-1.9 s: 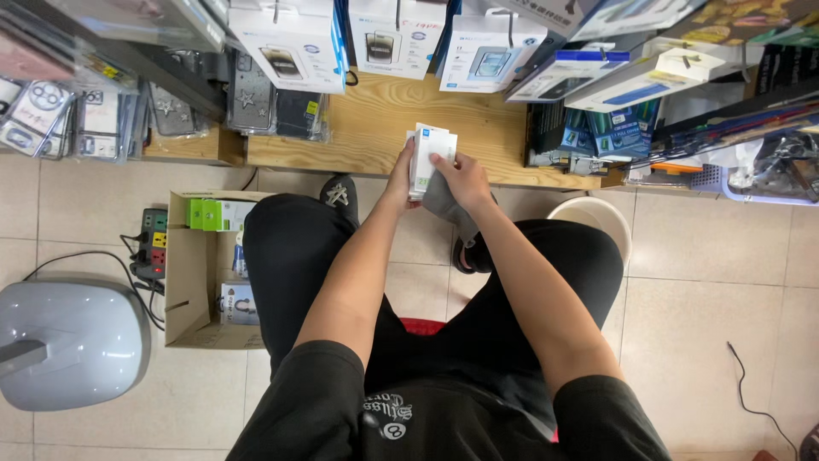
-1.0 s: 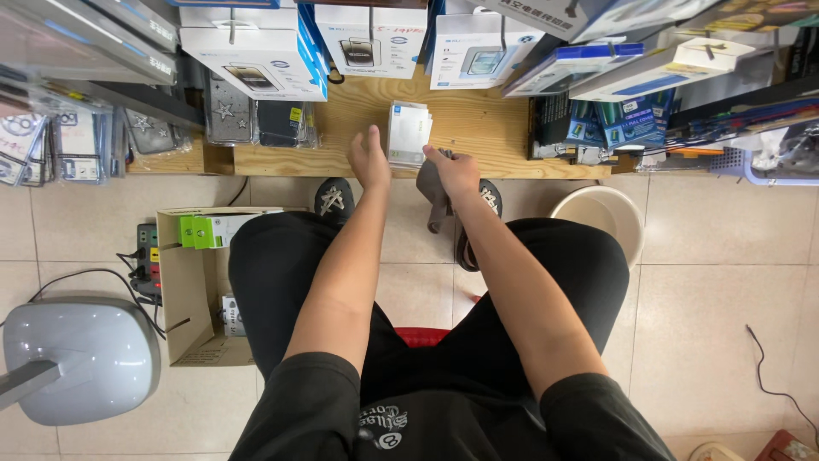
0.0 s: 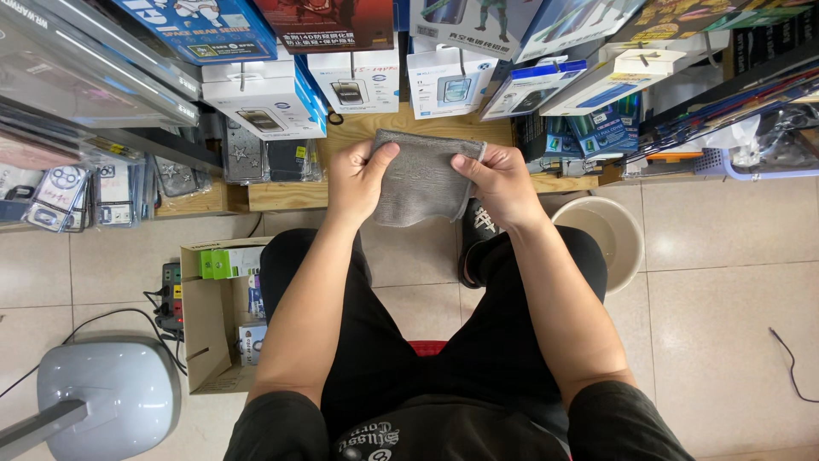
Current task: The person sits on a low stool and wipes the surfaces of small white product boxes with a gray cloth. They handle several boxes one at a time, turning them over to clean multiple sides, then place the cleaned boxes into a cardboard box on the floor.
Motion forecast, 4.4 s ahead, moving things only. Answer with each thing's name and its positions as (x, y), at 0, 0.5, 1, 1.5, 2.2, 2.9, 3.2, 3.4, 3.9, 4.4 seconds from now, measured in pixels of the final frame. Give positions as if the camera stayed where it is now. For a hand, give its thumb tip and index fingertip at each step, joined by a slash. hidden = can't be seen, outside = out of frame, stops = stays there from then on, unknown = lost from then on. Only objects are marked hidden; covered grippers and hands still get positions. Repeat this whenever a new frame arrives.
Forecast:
gray cloth: (422, 178) (421, 188) (476, 150) (461, 152) (409, 220) (467, 167) (440, 175) (413, 191) (428, 216) (432, 177)
white product box with blue logo: hidden hidden (394, 156) (391, 154) (401, 171) (439, 217) (410, 209) (395, 194) (374, 173) (409, 217)
left hand: (391, 144)/(381, 171) (395, 129)/(394, 147) (410, 170)/(384, 151) (405, 176)/(363, 149) (372, 168)/(413, 166) (417, 197)/(430, 172) (403, 181)/(412, 152) (378, 181)/(405, 164) (346, 161)/(370, 144) (400, 193)/(417, 163)
right hand: (455, 156)/(450, 155) (431, 168)/(417, 158) (491, 127)/(481, 140) (470, 131)/(468, 146) (373, 278)/(368, 219) (486, 153)/(457, 122) (427, 224)/(417, 154) (382, 257)/(377, 190) (451, 205)/(421, 176) (418, 221)/(416, 153)

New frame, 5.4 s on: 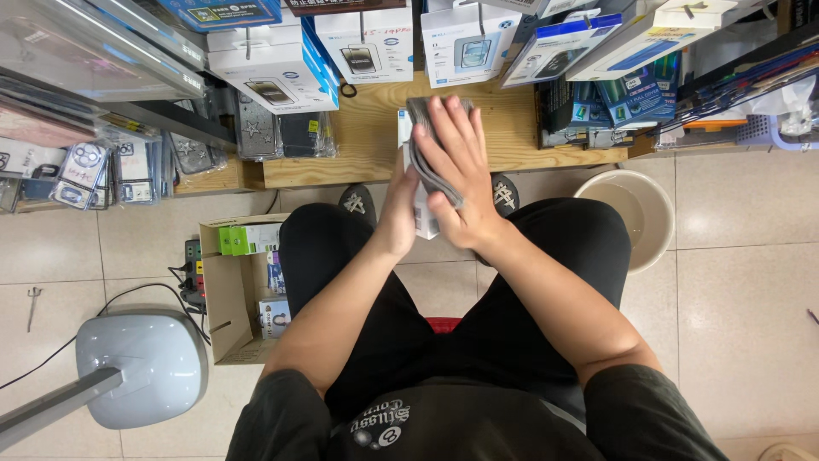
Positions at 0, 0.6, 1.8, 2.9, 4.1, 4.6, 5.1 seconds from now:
gray cloth: (435, 141) (392, 191) (433, 140) (463, 147) (424, 158) (419, 160) (390, 190)
white product box with blue logo: (421, 192) (374, 135) (415, 188) (439, 193) (393, 163) (386, 160) (354, 139)
left hand: (419, 159)/(429, 125) (348, 138)/(378, 121) (409, 159)/(417, 121) (424, 173)/(446, 153) (398, 156)/(393, 124) (391, 156)/(390, 132) (332, 142)/(352, 121)
right hand: (433, 204)/(415, 124) (371, 251)/(361, 192) (417, 193)/(419, 118) (472, 120)/(449, 93) (420, 198)/(420, 135) (417, 202)/(413, 140) (396, 244)/(381, 190)

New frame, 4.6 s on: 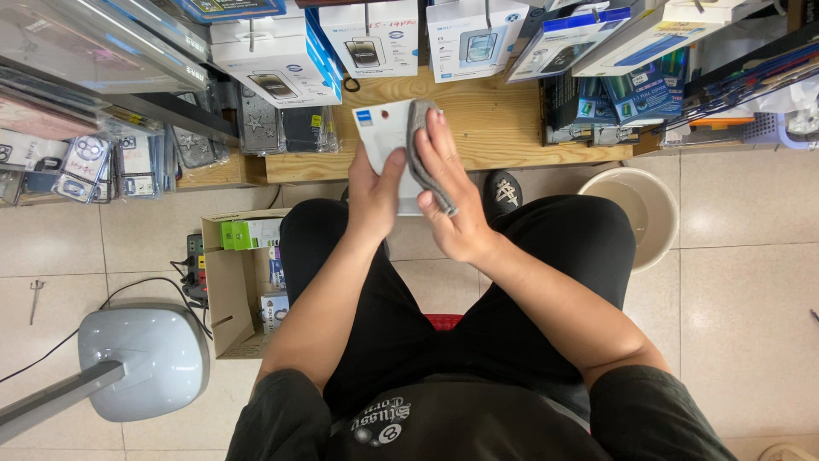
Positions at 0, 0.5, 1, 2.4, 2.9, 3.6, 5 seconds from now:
gray cloth: (424, 154) (394, 184) (445, 174) (441, 166) (444, 163) (461, 136) (398, 185)
white product box with blue logo: (390, 154) (357, 132) (366, 140) (389, 150) (404, 155) (423, 173) (376, 139)
left hand: (396, 150)/(394, 125) (336, 135)/(356, 114) (354, 134)/(335, 113) (396, 162)/(358, 123) (385, 137)/(392, 127) (387, 149)/(420, 137) (343, 124)/(378, 116)
right hand: (421, 196)/(418, 133) (400, 238)/(385, 184) (483, 170)/(472, 166) (443, 163)/(438, 123) (461, 174)/(428, 134) (480, 142)/(467, 97) (373, 229)/(371, 184)

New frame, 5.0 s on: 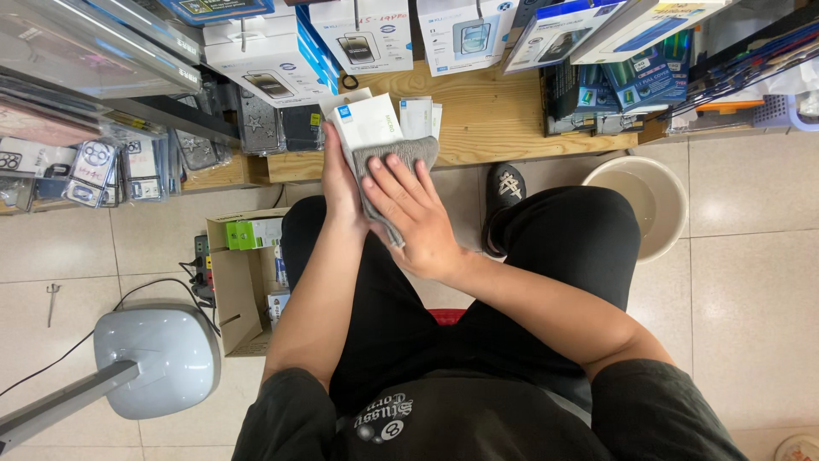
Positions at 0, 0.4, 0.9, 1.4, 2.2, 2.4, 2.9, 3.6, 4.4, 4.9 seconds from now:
gray cloth: (390, 179) (408, 154) (452, 121) (397, 167) (446, 156) (385, 196) (417, 164) (462, 152) (403, 153) (407, 147)
white product box with blue logo: (369, 134) (397, 172) (402, 159) (385, 142) (384, 143) (368, 137) (402, 170) (360, 140) (384, 154) (391, 170)
left hand: (334, 120)/(371, 111) (370, 120)/(409, 126) (359, 130)/(403, 119) (362, 138)/(403, 143) (353, 128)/(376, 117) (344, 133)/(378, 122) (390, 145)/(402, 120) (327, 109)/(329, 93) (357, 129)/(381, 126) (375, 142)/(392, 129)
right hand: (367, 224)/(363, 180) (392, 174)/(384, 133) (459, 143)/(452, 95) (382, 203)/(378, 154) (461, 185)/(440, 127) (386, 238)/(374, 186) (421, 187)/(412, 131) (504, 100)/(459, 111) (397, 214)/(392, 146) (414, 193)/(398, 130)

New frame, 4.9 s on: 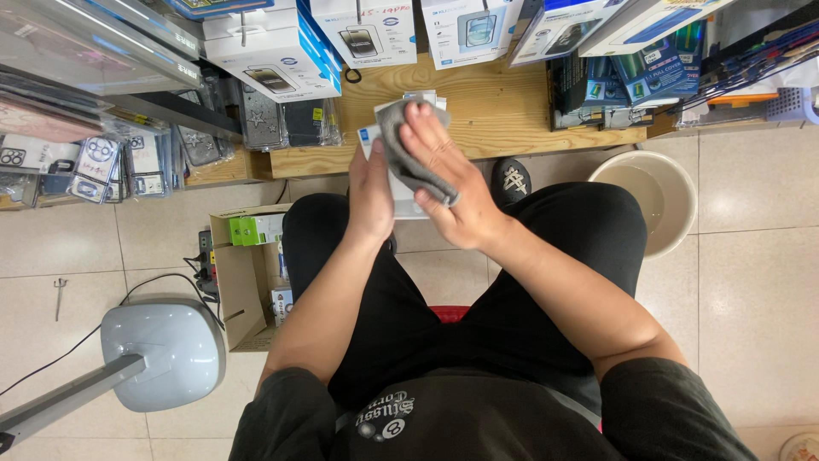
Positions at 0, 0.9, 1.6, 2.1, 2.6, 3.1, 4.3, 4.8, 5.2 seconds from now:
gray cloth: (409, 146) (465, 141) (397, 164) (457, 152) (461, 163) (429, 188) (424, 159) (474, 134) (454, 161)
white product box with blue logo: (394, 169) (349, 135) (350, 132) (386, 130) (407, 139) (371, 131) (364, 119) (403, 142) (404, 145)
left hand: (377, 140)/(395, 126) (303, 107)/(322, 100) (315, 107)/(319, 98) (435, 154)/(382, 114) (447, 169)/(400, 122) (420, 153)/(373, 113) (383, 134)/(391, 132) (439, 168)/(400, 126) (440, 166)/(409, 137)
right hand: (417, 193)/(401, 129) (512, 105)/(492, 110) (408, 198)/(392, 153) (477, 138)/(459, 127) (475, 135)/(458, 124) (436, 163)/(416, 153) (427, 197)/(417, 142) (501, 124)/(465, 110) (481, 131)/(444, 121)

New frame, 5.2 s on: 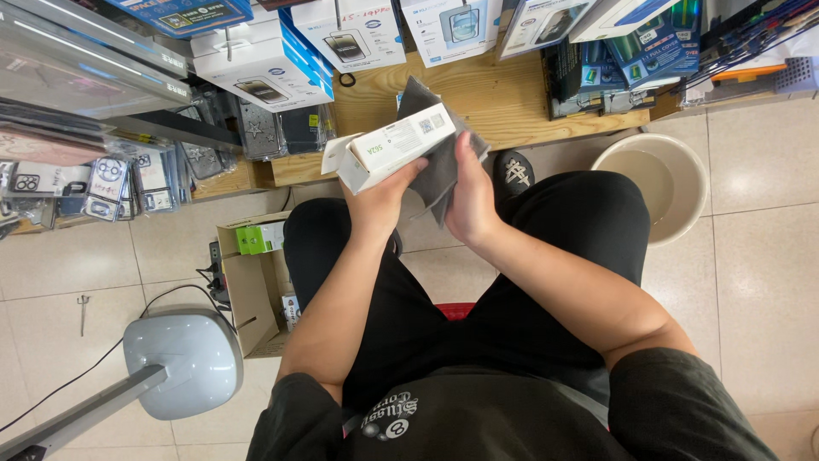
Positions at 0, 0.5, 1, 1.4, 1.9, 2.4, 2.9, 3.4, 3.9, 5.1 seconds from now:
gray cloth: (440, 160) (451, 140) (424, 161) (432, 139) (409, 177) (417, 156) (459, 120) (428, 153) (427, 147) (433, 180)
white product box with blue logo: (392, 147) (397, 149) (346, 128) (377, 137) (332, 122) (359, 124) (419, 150) (385, 154) (408, 180) (405, 191)
left hand: (429, 166)/(396, 139) (430, 166)/(395, 140) (380, 145)/(365, 128) (411, 156)/(406, 152) (353, 129)/(345, 152) (361, 143)/(361, 117) (407, 169)/(412, 139) (374, 147)/(350, 114) (386, 172)/(373, 117) (398, 210)/(409, 140)
right hand: (463, 129)/(429, 121) (476, 130)/(448, 112) (448, 154)/(437, 140) (423, 185)/(427, 111) (416, 174)/(392, 155) (431, 192)/(400, 135) (469, 140)/(455, 85) (445, 198)/(415, 136) (445, 167)/(421, 119) (445, 250)/(405, 203)

